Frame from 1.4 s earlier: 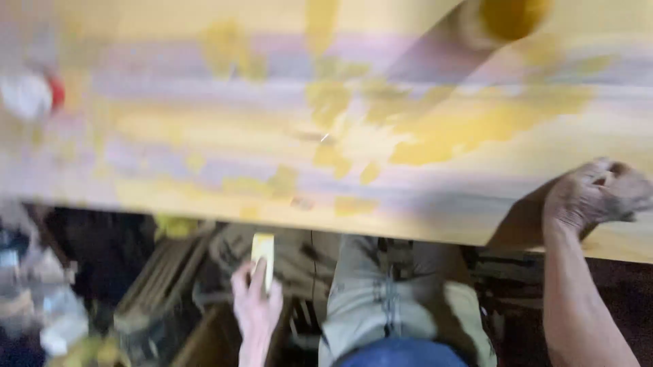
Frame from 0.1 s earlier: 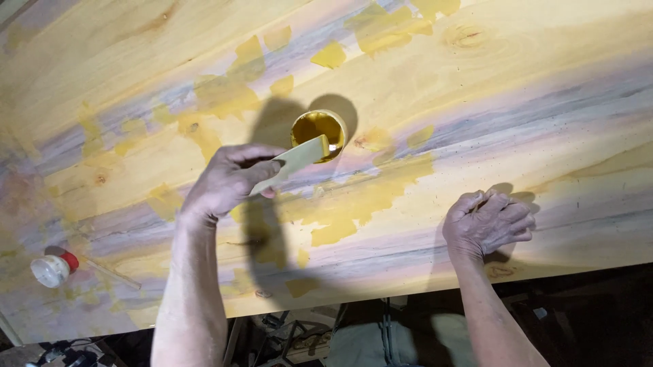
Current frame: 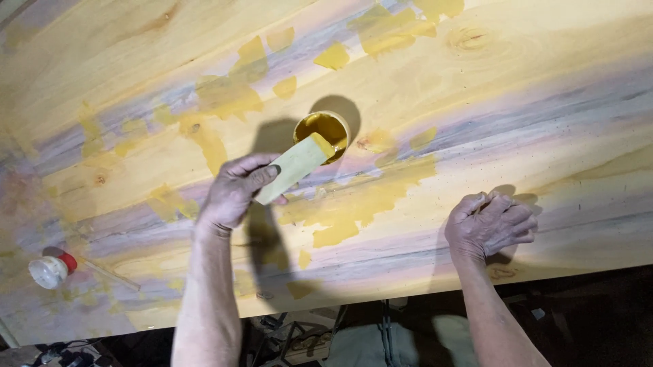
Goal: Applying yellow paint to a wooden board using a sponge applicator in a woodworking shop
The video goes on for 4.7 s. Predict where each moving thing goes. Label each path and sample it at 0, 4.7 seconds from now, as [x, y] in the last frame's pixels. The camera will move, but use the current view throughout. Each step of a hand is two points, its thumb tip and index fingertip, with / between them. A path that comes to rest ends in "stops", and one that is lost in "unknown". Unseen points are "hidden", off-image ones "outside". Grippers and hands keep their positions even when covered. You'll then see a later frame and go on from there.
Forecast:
flat pale yellow paint applicator: [294, 167] [193, 313]
left hand: [281, 175]/[287, 157] [206, 339]/[196, 325]
right hand: [483, 195]/[495, 202] [500, 185]/[503, 204]

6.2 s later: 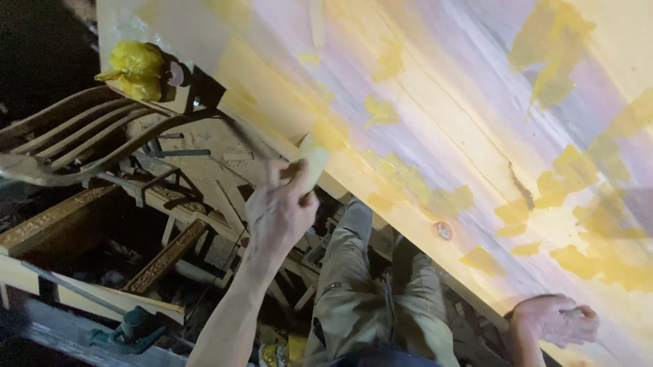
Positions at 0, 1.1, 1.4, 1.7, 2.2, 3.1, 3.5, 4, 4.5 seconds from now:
flat pale yellow paint applicator: [310, 166] [346, 126] [365, 128] [339, 156] [339, 124] [317, 143] [321, 156] [360, 171] [421, 196]
left hand: [306, 190]/[307, 158] [340, 156]/[339, 121] [360, 160]/[355, 123] [334, 181]/[330, 154] [331, 148]/[328, 124] [317, 167]/[307, 141] [314, 178]/[312, 142] [353, 184]/[356, 167] [416, 202]/[414, 192]

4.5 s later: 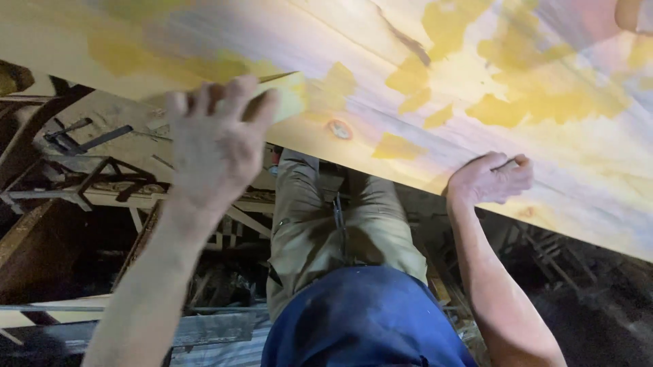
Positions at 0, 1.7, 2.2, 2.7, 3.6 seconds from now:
flat pale yellow paint applicator: [276, 99] [405, 155] [378, 157] [384, 161] [454, 144]
left hand: [273, 108]/[265, 97] [414, 173]/[404, 156] [387, 177]/[377, 156] [396, 174]/[378, 154] [456, 165]/[453, 140]

